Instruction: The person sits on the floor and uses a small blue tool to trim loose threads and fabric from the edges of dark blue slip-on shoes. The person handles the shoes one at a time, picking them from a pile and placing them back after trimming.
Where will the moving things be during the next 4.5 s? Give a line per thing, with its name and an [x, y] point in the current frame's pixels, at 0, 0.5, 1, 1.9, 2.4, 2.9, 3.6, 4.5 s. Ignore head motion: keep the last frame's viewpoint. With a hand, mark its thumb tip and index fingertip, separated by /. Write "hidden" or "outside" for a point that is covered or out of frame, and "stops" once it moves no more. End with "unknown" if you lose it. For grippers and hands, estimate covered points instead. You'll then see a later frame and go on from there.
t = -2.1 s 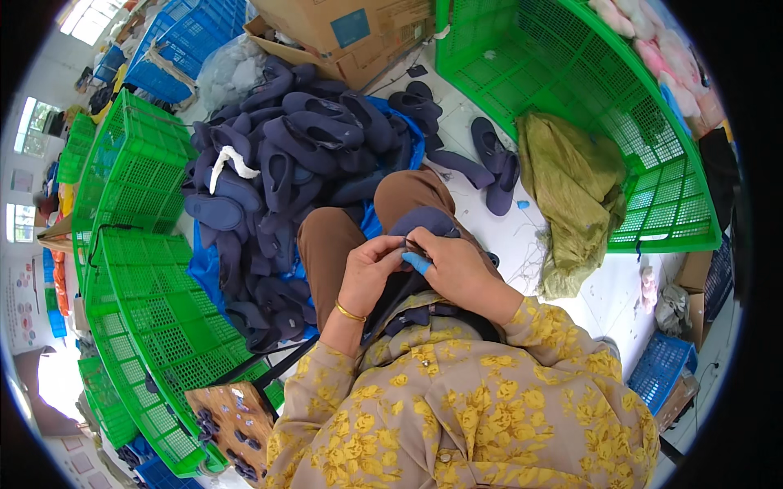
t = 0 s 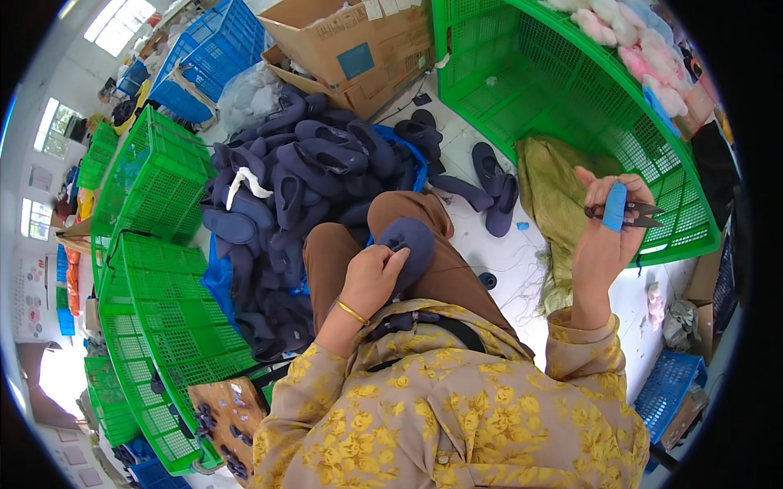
small black thread snips: [626, 215] hidden hidden [414, 261] [574, 230] [614, 263] hidden [444, 309]
left hand: [408, 258]/[394, 265] [424, 265]/[400, 268] [403, 268]/[399, 265] [396, 270]/[396, 270] [373, 259]/[375, 259] [390, 248]/[366, 254] [403, 251]/[394, 247] [413, 273]/[409, 281]

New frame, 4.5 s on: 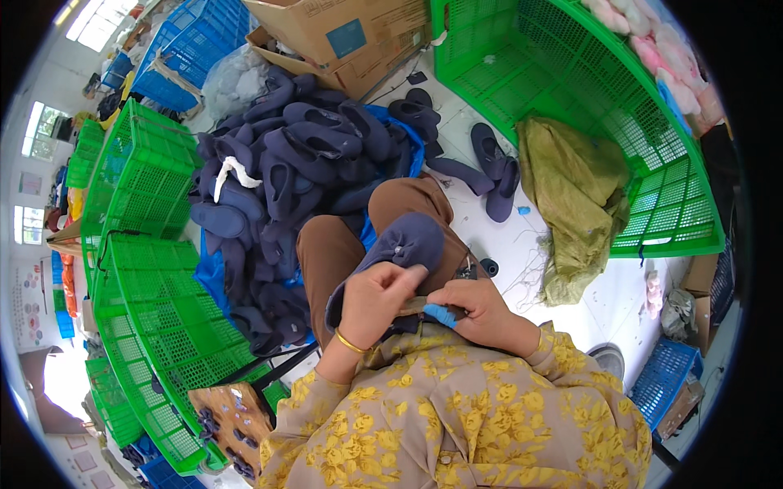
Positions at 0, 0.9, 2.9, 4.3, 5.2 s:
dark blue slip-on shoe with bow: [391, 254] [389, 255] [402, 252] [402, 245] [353, 272]
small black thread snips: [450, 312] [432, 282] hidden [441, 243] [466, 249]
left hand: [416, 273]/[412, 281] [405, 282]/[410, 281] [411, 256]/[418, 250] [395, 253]/[397, 252] [335, 319]/[331, 315]
right hand: [439, 313]/[429, 303] [433, 283]/[421, 275] [719, 238]/[717, 234] [429, 270]/[431, 258] [450, 256]/[450, 247]

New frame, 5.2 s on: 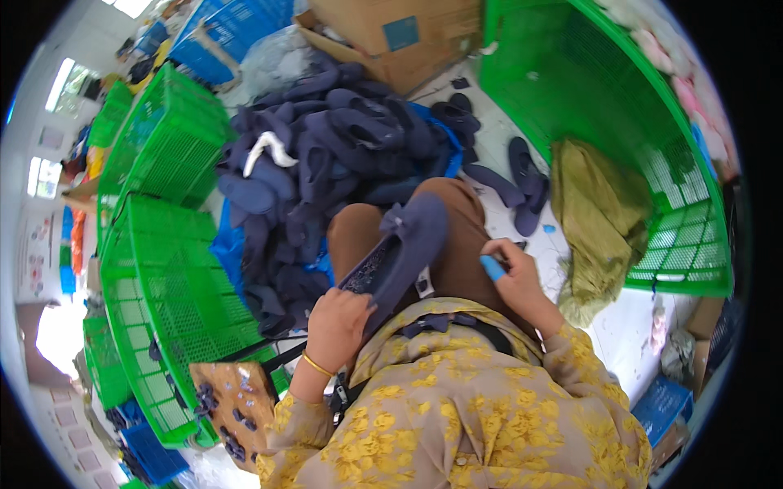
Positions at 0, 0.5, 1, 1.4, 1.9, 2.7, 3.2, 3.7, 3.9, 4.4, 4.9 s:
dark blue slip-on shoe with bow: [391, 263] [91, 349] hidden hidden hidden hidden hidden hidden hidden hidden hidden
dark blue slip-on shoe: hidden [334, 303] [361, 310] [347, 271] [409, 239] [410, 249] [424, 261] [409, 271] stops
small dark blue fabric bow: hidden hidden hidden hidden hidden [416, 326] [433, 295] [420, 308] [414, 323] [410, 354] [418, 365]
small black thread snips: [504, 257] [505, 237] [498, 222] [496, 220] [481, 258] [451, 324] [492, 289] [479, 300] [469, 320] [471, 360] [479, 366]
left hand: [366, 308]/[363, 303] [138, 341]/[129, 337] [350, 303]/[352, 303] [335, 270]/[344, 270] [364, 282]/[366, 276] [383, 284]/[383, 268] [397, 294]/[403, 274] [423, 316]/[423, 298] [415, 323]/[415, 307] [399, 354]/[406, 337] [400, 361]/[417, 352]
right hand: [488, 261]/[489, 253] [489, 235]/[492, 236] [482, 221]/[482, 217] [483, 222]/[483, 218] [502, 211]/[503, 212] [451, 330]/[438, 315] [467, 300]/[461, 297] [445, 320]/[449, 313] [446, 330]/[449, 320] [455, 360]/[438, 352] [481, 365]/[443, 359]

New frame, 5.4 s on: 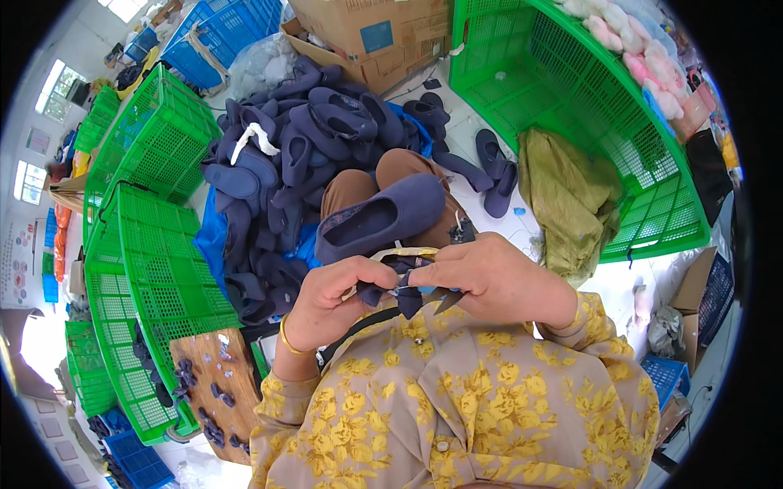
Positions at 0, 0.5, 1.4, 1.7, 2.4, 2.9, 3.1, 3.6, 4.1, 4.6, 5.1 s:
small dark blue fabric bow: [394, 296] [398, 300] [406, 321] [408, 321] [410, 310] [405, 283] [405, 284] [403, 289] [406, 285] [393, 255] [421, 238]
small black thread snips: [449, 298] [444, 308] [449, 321] [446, 322] [447, 303] [443, 285] [441, 277] [436, 259] [442, 296] [668, 185] [541, 222]
left hand: [376, 296]/[388, 284] [387, 298]/[394, 288] [399, 316]/[404, 308] [399, 317]/[404, 308] [399, 308]/[402, 300] [398, 282]/[401, 275] [399, 283]/[403, 275] [402, 284]/[407, 275] [405, 287]/[407, 283] [383, 248]/[387, 253] [416, 237]/[412, 245]
right hand: [450, 288]/[415, 281] [455, 293]/[414, 290] [454, 320]/[416, 309] [448, 320]/[416, 309] [440, 314]/[413, 300] [424, 292]/[409, 276] [422, 291]/[407, 275] [426, 290]/[410, 286] [426, 283]/[416, 268] [675, 165]/[672, 156] [542, 221]/[549, 197]

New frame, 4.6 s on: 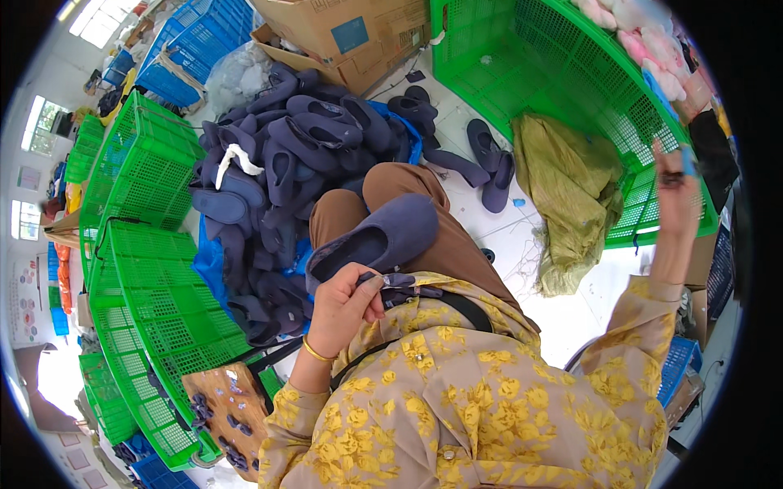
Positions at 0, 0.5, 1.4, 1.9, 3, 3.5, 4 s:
small dark blue fabric bow: [387, 286] [415, 266] [400, 240] [401, 240] [395, 246] stops
small black thread snips: [674, 178] [541, 235] [424, 243] [422, 244] [432, 259] stops
left hand: [375, 280]/[380, 284] [409, 265]/[405, 274] [387, 246]/[396, 246] [401, 239]/[400, 247] [394, 244]/[399, 234] stops
right hand: [681, 157]/[677, 148] [543, 233]/[549, 207] [415, 245]/[421, 243] [412, 248]/[419, 242] [431, 268]/[413, 248] stops

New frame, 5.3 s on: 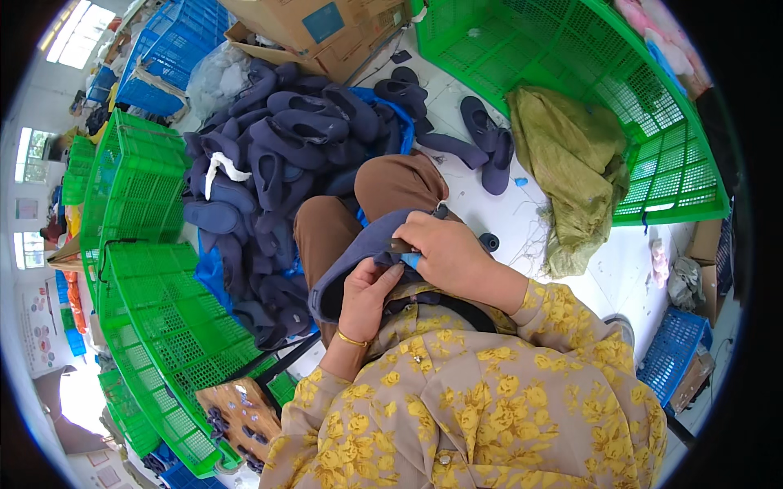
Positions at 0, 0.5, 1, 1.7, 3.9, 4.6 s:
dark blue slip-on shoe: [365, 254] [368, 255] [379, 260] [374, 255] [370, 257] [365, 257]
small black thread snips: [405, 248] [505, 127] [476, 199] [439, 273] [427, 249] [411, 246]
right hand: [411, 252]/[403, 241] [501, 119]/[490, 123] unknown

